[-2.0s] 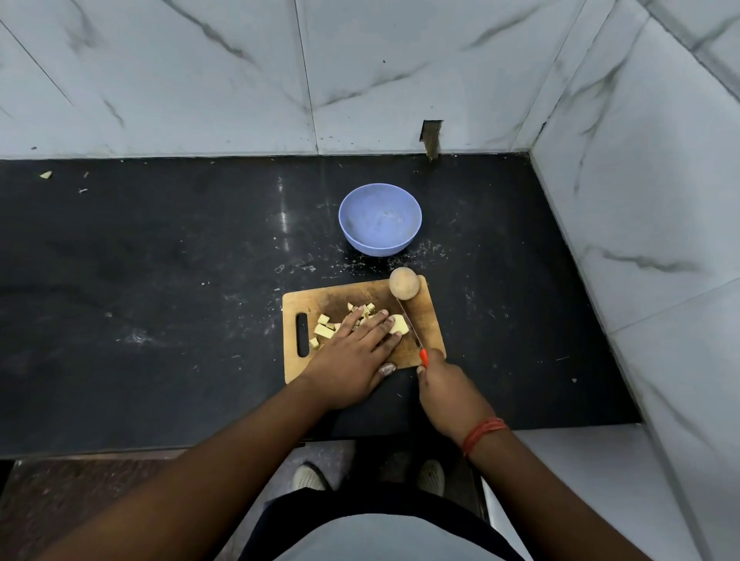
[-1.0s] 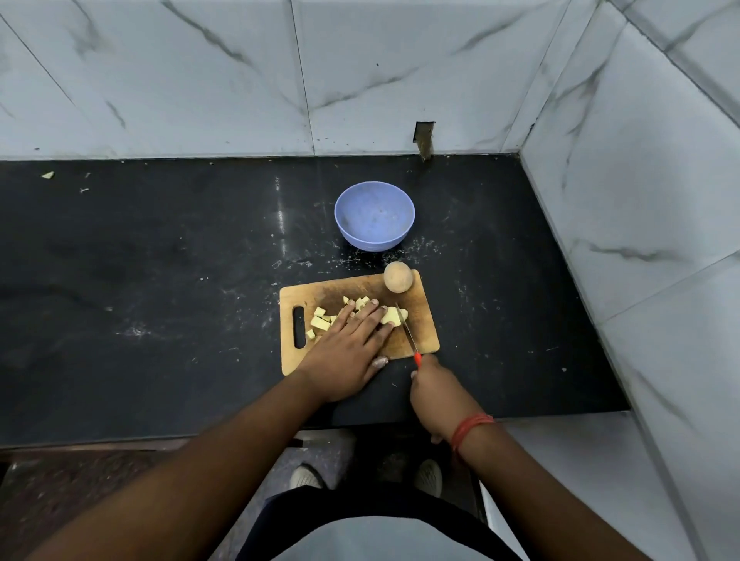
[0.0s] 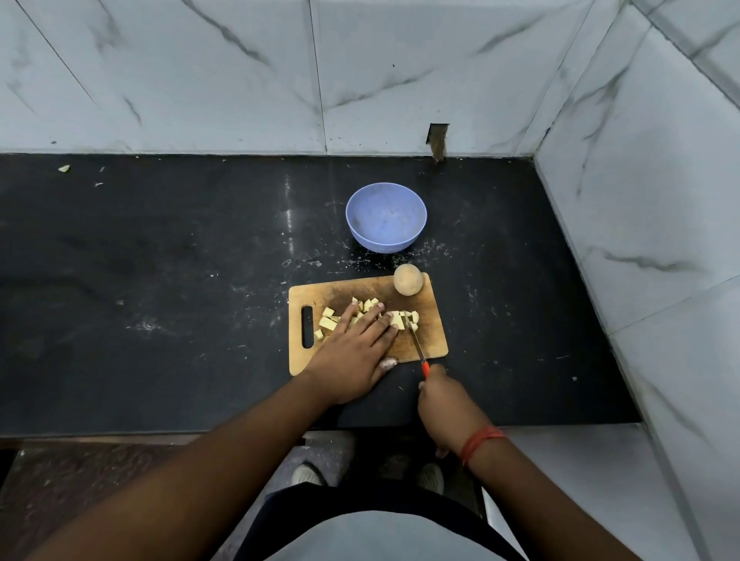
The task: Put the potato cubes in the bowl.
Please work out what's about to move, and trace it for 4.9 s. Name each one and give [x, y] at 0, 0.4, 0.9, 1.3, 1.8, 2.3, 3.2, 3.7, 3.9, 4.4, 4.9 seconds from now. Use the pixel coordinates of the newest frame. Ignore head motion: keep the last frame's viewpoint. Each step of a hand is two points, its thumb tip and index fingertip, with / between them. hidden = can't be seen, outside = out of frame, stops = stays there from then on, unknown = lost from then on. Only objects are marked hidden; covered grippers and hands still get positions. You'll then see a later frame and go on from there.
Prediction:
knife with orange handle: [420, 352] [410, 348] [413, 359] [424, 389] [460, 317] [463, 283] [409, 268] [434, 278] [443, 269] [438, 265] [441, 274]
potato: [408, 279] [408, 279] [408, 279] [408, 279] [408, 279] [408, 279] [401, 285] [407, 297] [411, 292] [412, 299] [413, 299]
pile of potato cubes: [333, 320] [333, 320] [333, 320] [333, 320] [333, 320] [347, 320] [374, 321] [335, 318] stops
left hand: [393, 359]/[391, 324] [390, 358]/[389, 325] [390, 355]/[389, 325] [387, 352]/[389, 325] [429, 353]/[423, 313] [406, 368]/[412, 329] [378, 326]/[376, 297] [417, 317]/[416, 289] [419, 312]/[416, 286] [415, 316]/[410, 283] [416, 316]/[410, 286]
right hand: [428, 385]/[429, 384] [417, 387]/[418, 366] [422, 397]/[424, 379] [431, 416]/[436, 425] [455, 341]/[457, 350] [450, 302]/[441, 302] [409, 294]/[398, 275] [425, 303]/[417, 290] [430, 296]/[422, 280] [427, 292]/[419, 277] [431, 295]/[424, 283]

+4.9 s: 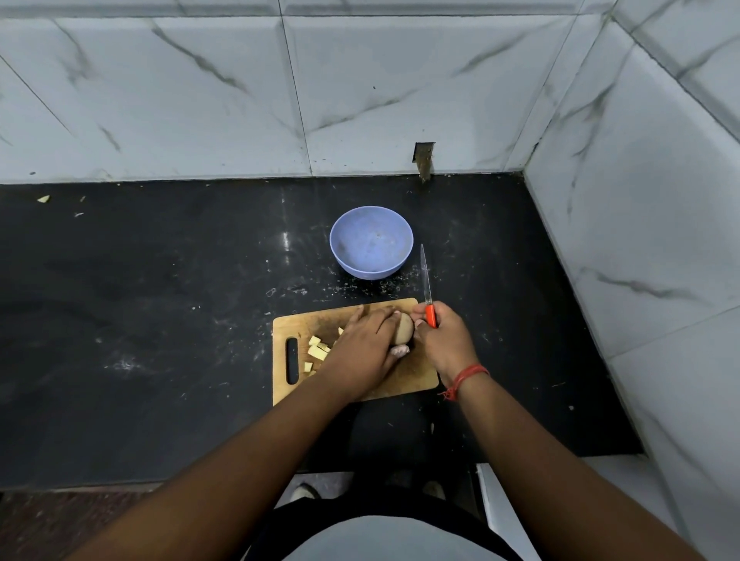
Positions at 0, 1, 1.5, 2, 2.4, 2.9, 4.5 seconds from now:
knife with orange handle: [429, 302] [423, 345] [416, 337] [421, 355] [421, 357] [406, 349] [406, 340]
left hand: [404, 347]/[397, 314] [412, 340]/[396, 327] [407, 338]/[392, 331] [407, 341]/[394, 330] [407, 338]/[392, 330] [399, 337]/[384, 325] [391, 330]/[378, 324]
right hand: [419, 324]/[412, 312] [438, 381]/[431, 369] [432, 393]/[437, 355] [413, 395]/[417, 389] [423, 407]/[428, 408] [407, 384]/[407, 375] [412, 379]/[414, 374]

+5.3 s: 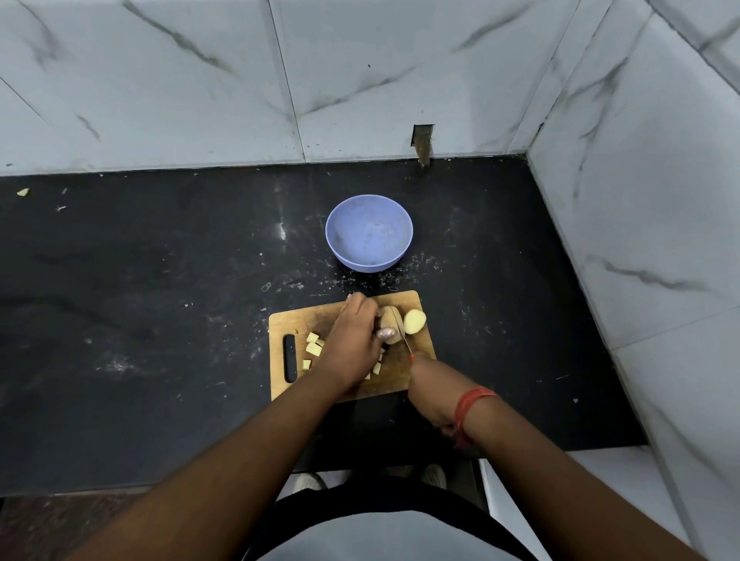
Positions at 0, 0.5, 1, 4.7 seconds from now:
left hand: [388, 329]/[378, 320] [390, 327]/[378, 320] [389, 327]/[379, 320] [383, 305]/[380, 293]

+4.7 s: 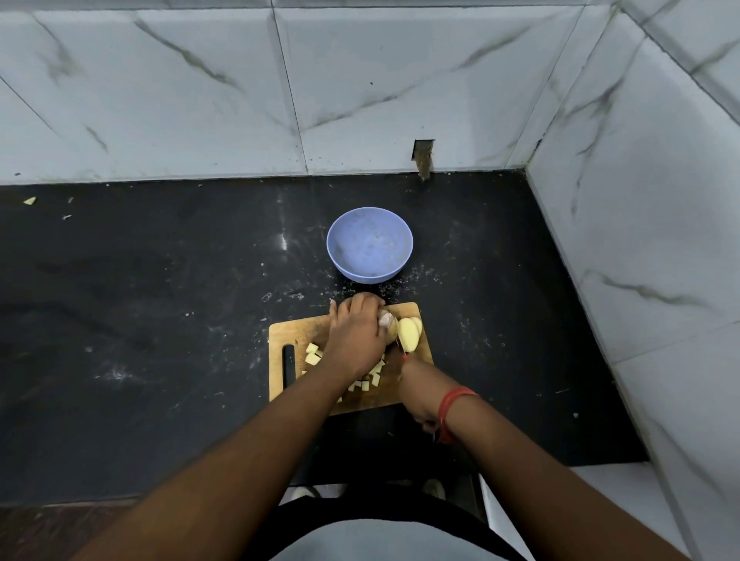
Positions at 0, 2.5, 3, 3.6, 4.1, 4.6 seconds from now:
knife with orange handle: [404, 352] [392, 337] [392, 347] [390, 345] [416, 366] [397, 352]
left hand: [383, 316]/[380, 304] [374, 315]/[368, 315] [373, 314]/[367, 316] [374, 313]/[368, 313] [375, 314]/[380, 308] [375, 314]/[368, 312]
right hand: [390, 393]/[393, 394] [392, 379]/[404, 377] [382, 396]/[393, 405] [384, 378]/[390, 368] [425, 393]/[422, 373] [403, 379]/[404, 365]

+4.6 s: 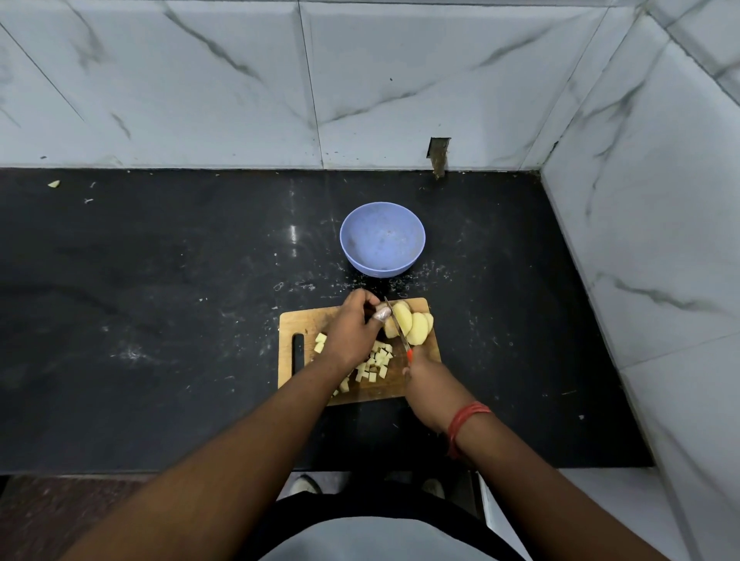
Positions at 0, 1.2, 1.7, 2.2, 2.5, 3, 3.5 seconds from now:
knife with orange handle: [406, 346] [393, 328] [392, 325] [400, 343] [396, 327] [401, 336] [393, 324]
right hand: [410, 372]/[411, 359] [389, 367]/[398, 347] [384, 366]/[394, 341] [402, 382]/[399, 366] [425, 391]/[422, 383] [422, 397]/[424, 392] [391, 355]/[394, 341]

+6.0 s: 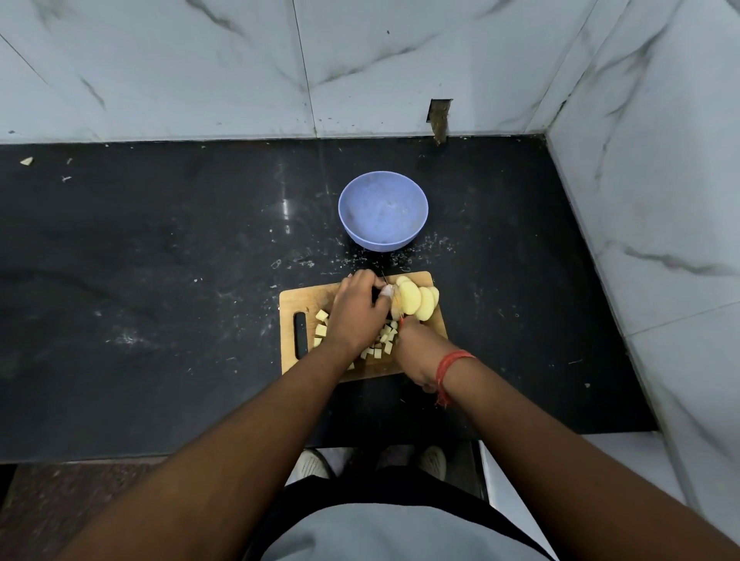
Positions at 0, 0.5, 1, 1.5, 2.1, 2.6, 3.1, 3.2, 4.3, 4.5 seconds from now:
knife with orange handle: [401, 317] [409, 331] [412, 329] [428, 355] [427, 319] [359, 304] [347, 297] [353, 293] [448, 280] [444, 298]
potato: [391, 303] [390, 301] [391, 300] [393, 305] [368, 298] [334, 320] [332, 321] [334, 320] [390, 357] [396, 348]
pile of potato cubes: [372, 345] [372, 345] [372, 345] [372, 345] [372, 345] [340, 350] [338, 353] [341, 350] [326, 326] [326, 326]
left hand: [387, 288]/[382, 292] [387, 287]/[383, 290] [391, 286]/[391, 288] [388, 293]/[390, 287] [354, 282]/[353, 300] [323, 306]/[326, 304] [319, 302]/[328, 307] [320, 300]/[329, 308] [394, 341]/[375, 343] [399, 333]/[379, 337]
right hand: [392, 361]/[396, 357] [401, 384]/[408, 381] [402, 383]/[409, 377] [426, 378]/[422, 382] [422, 337]/[411, 334] [362, 322]/[359, 294] [350, 316]/[340, 293] [356, 311]/[346, 287] [441, 297]/[429, 282] [437, 312]/[426, 302]

